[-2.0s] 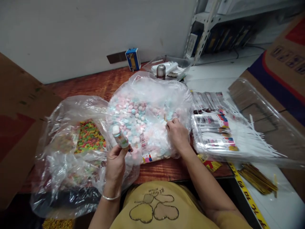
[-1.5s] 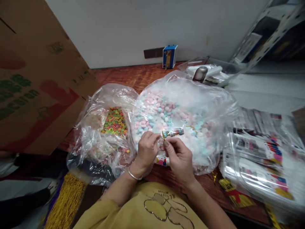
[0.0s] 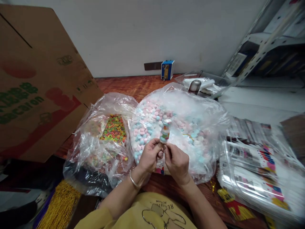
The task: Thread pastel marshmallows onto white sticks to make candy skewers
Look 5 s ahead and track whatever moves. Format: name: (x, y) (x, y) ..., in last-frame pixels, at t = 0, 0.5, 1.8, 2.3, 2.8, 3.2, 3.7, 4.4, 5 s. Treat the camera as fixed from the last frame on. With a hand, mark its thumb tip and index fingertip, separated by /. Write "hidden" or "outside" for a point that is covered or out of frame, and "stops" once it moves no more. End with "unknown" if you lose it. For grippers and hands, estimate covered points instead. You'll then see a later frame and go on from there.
wrapped candy skewer: (165, 132) (167, 133) (163, 170) outside hidden hidden hidden hidden hidden
gold twist tie: (163, 144) (164, 146) (151, 166) hidden hidden hidden hidden hidden hidden
left hand: (164, 144)/(163, 145) (163, 145)/(164, 146) (138, 163)/(152, 164) unknown
right hand: (165, 147)/(162, 147) (167, 147)/(164, 148) (146, 170)/(150, 170) outside unknown

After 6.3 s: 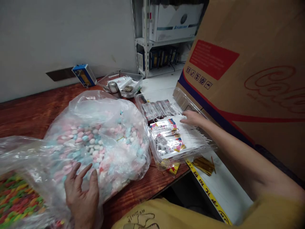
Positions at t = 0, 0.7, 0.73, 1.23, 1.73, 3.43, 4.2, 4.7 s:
plastic bag of pastel marshmallows: (99, 143) (99, 143) (99, 143) (99, 143) (99, 143) (99, 143) (99, 143) (108, 139)
bundle of white sticks: hidden (184, 118) (184, 118) (163, 112) (92, 93) (112, 147) (95, 149) (106, 149)
left hand: (96, 171)/(92, 165) (94, 173)/(91, 167) (94, 173)/(91, 167) (87, 182)/(86, 175) (85, 186)/(100, 172) (91, 165)/(89, 156) (75, 193)/(65, 180) (71, 176)/(92, 159)
right hand: (181, 121)/(182, 117) (178, 116)/(178, 117) (179, 115)/(178, 117) unknown

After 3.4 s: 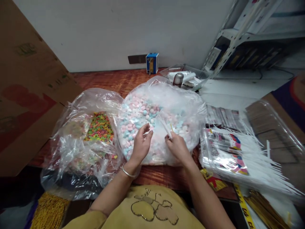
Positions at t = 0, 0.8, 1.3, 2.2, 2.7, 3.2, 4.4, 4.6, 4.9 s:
plastic bag of pastel marshmallows: (161, 121) (161, 121) (161, 119) (164, 124) (163, 120) (157, 123) (156, 123) (155, 126) (154, 123)
bundle of white sticks: (166, 127) (156, 121) (162, 126) (171, 134) (158, 126) (165, 132) (153, 149) (194, 150) (225, 190)
gold twist tie: (172, 127) (172, 127) (172, 127) (172, 127) (154, 130) (162, 137) (176, 144) (179, 145) (208, 179)
left hand: (151, 131)/(149, 124) (143, 142)/(140, 130) (143, 130)/(151, 128) (127, 130)/(123, 115) (145, 139)/(149, 132) (129, 143)/(126, 147) (142, 159)/(142, 155) (155, 174)/(153, 157) (155, 166)/(161, 147)
right hand: (165, 136)/(168, 139) (151, 131)/(150, 133) (138, 139)/(139, 136) (172, 139)/(168, 139) (154, 132)/(152, 134) (162, 138)/(159, 139) (153, 154)/(151, 156) (176, 150)/(175, 151) (205, 181)/(204, 183)

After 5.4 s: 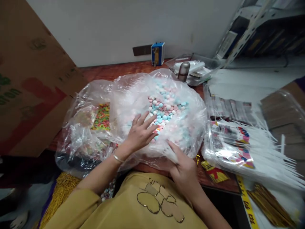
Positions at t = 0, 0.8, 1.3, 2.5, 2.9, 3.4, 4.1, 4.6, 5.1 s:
plastic bag of pastel marshmallows: (160, 116) (164, 117) (165, 119) (167, 117) stops
bundle of white sticks: (171, 155) (175, 106) (204, 104) (155, 135) (157, 137) (165, 140) stops
single white stick: hidden hidden hidden hidden hidden hidden (148, 135) (150, 138) (152, 139)
left hand: (156, 133)/(159, 126) (154, 94)/(155, 95) (160, 111)/(162, 107) (155, 139)/(156, 129) (155, 142)/(157, 130) (150, 137)/(155, 129) (138, 136)/(140, 136) (147, 139)/(149, 137) (145, 139)/(148, 138)
right hand: (169, 155)/(164, 140) (168, 113)/(168, 108) (192, 103)/(191, 100) (157, 136)/(155, 132) (161, 141)/(160, 138) (167, 127)/(166, 129) (157, 138)/(157, 140) (154, 139)/(153, 140) (158, 142)/(155, 140)

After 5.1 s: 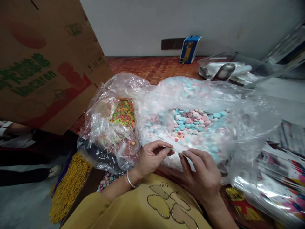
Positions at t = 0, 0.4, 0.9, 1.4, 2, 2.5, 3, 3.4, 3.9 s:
single white stick: (177, 151) (183, 153) (207, 155) (210, 156) (209, 156) (206, 155) stops
left hand: (169, 149)/(171, 148) (173, 150)/(174, 150) (184, 127)/(188, 130) (179, 127)/(181, 126) (185, 117)/(189, 116) (188, 125)/(191, 125) (187, 130)/(190, 130) (185, 134)/(193, 135) (189, 131)/(191, 125)
right hand: (183, 156)/(181, 154) (189, 158)/(190, 154) (208, 162)/(206, 156) (213, 163)/(210, 157) (210, 160)/(206, 156) (208, 160)/(204, 156) (207, 159)/(203, 156) (206, 159)/(202, 156) (206, 157)/(202, 146)

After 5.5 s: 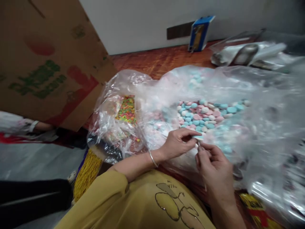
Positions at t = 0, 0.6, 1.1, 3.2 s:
single white stick: (198, 143) (173, 142) (173, 142) hidden
blue marshmallow: (198, 137) (172, 135) (172, 136) hidden
left hand: (194, 139)/(201, 136) (127, 114)/(129, 111) (137, 105)/(137, 103) (125, 126)/(122, 124)
right hand: (196, 146)/(196, 146) (172, 144)/(174, 146) (171, 145)/(174, 145) unknown

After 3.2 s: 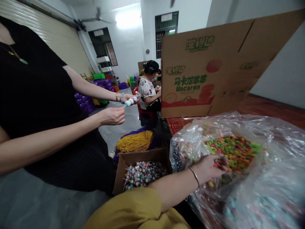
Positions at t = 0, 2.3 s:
handful of colorful candy rings: (221, 163) (219, 170)
left hand: (223, 159)/(221, 155) (219, 162)/(218, 162)

